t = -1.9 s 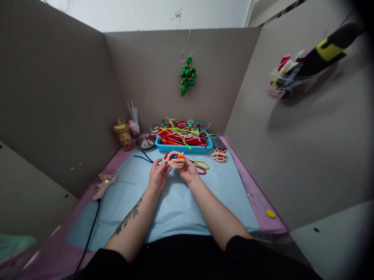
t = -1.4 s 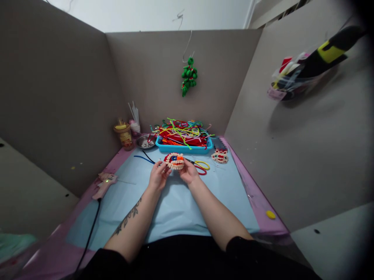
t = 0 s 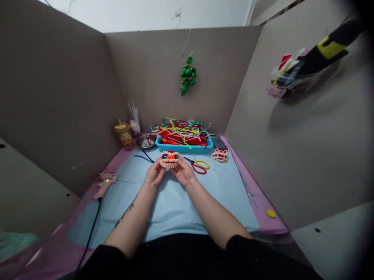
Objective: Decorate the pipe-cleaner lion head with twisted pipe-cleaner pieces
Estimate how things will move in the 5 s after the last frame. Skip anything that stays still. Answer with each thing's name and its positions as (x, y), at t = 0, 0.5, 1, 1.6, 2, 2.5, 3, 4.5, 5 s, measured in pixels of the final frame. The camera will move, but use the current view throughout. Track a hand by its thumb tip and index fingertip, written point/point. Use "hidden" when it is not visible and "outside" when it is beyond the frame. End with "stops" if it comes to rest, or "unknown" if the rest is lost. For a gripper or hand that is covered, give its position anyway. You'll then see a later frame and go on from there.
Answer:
right hand: (178, 158)/(177, 154) (179, 160)/(180, 155) (177, 162)/(180, 154) (176, 161)/(180, 153) (178, 159)/(181, 153) (179, 157)/(181, 155) (180, 156)/(180, 154) (183, 156)/(181, 155) (187, 153)/(181, 159)

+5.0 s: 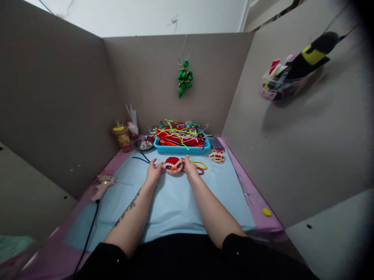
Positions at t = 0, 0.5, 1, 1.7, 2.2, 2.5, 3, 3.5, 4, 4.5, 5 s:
small beige twisted pipe-cleaner piece: hidden hidden hidden hidden hidden hidden hidden (149, 168) (169, 163) stops
left hand: (164, 164)/(158, 158) (161, 169)/(162, 158) (161, 171)/(160, 161) (160, 171)/(159, 161) (159, 171)/(159, 160) (160, 171)/(159, 160) (150, 176)/(149, 172) (148, 166)/(147, 167) (168, 164)/(166, 164) (169, 166)/(166, 166) (167, 168)/(165, 165)
right hand: (185, 154)/(179, 160) (185, 165)/(181, 158) (183, 170)/(180, 161) (184, 170)/(181, 161) unknown

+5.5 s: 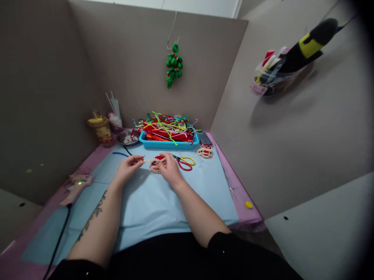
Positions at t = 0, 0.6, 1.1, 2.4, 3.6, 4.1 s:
red pipe cleaner: hidden hidden (182, 132) (178, 108) (152, 185) (148, 173)
small beige twisted pipe-cleaner piece: (144, 161) hidden hidden (128, 162) stops
left hand: (144, 161)/(143, 158) (133, 161)/(131, 156) (133, 157)/(132, 154) (142, 157)/(143, 155) (144, 184)/(145, 184) (145, 176)/(146, 174)
right hand: (159, 160)/(159, 156) (191, 135)/(187, 133) (185, 131)/(184, 132) (187, 108)/(180, 105) (164, 169)/(163, 169) (157, 180)/(161, 176)

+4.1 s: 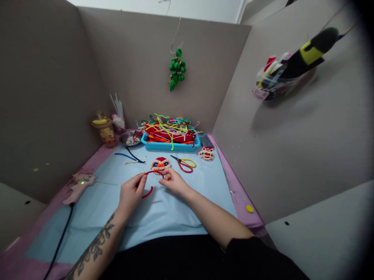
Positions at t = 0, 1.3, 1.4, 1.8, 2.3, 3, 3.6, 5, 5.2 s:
red pipe cleaner: (150, 174) (153, 181) (153, 182) (147, 181) (147, 180) (146, 180) (162, 172) (165, 192) (165, 193)
left hand: (147, 177)/(148, 175) (156, 184)/(159, 179) (157, 183)/(159, 180) (156, 183)/(158, 181) (155, 182)/(157, 182) (156, 182)/(157, 180) (160, 174)/(163, 171) (165, 174)/(166, 175) (166, 175)/(166, 179)
right hand: (159, 182)/(163, 178) (158, 183)/(155, 184) (159, 182)/(156, 183) (159, 183)/(155, 182) (158, 184)/(156, 182) (159, 182)/(158, 180) (163, 173)/(165, 174) stops

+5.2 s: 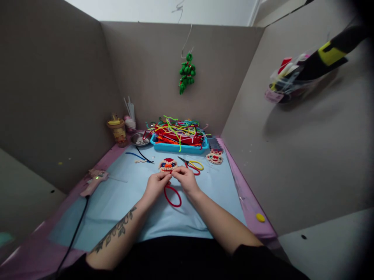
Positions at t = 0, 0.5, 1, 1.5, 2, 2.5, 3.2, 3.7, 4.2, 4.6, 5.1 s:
red pipe cleaner: (172, 192) (172, 195) (165, 199) (172, 196) (168, 197) (167, 198) (179, 187) (179, 187) (176, 185) (170, 190) (174, 186)
right hand: (172, 172)/(172, 173) (172, 169)/(172, 173) (173, 172)/(171, 173) (176, 169)/(175, 172) (170, 175)/(168, 174) (171, 174)/(172, 175) (174, 167)/(175, 170) (176, 167)/(175, 170) (175, 167)/(173, 166) (170, 176)/(164, 172) (172, 170)/(174, 171)

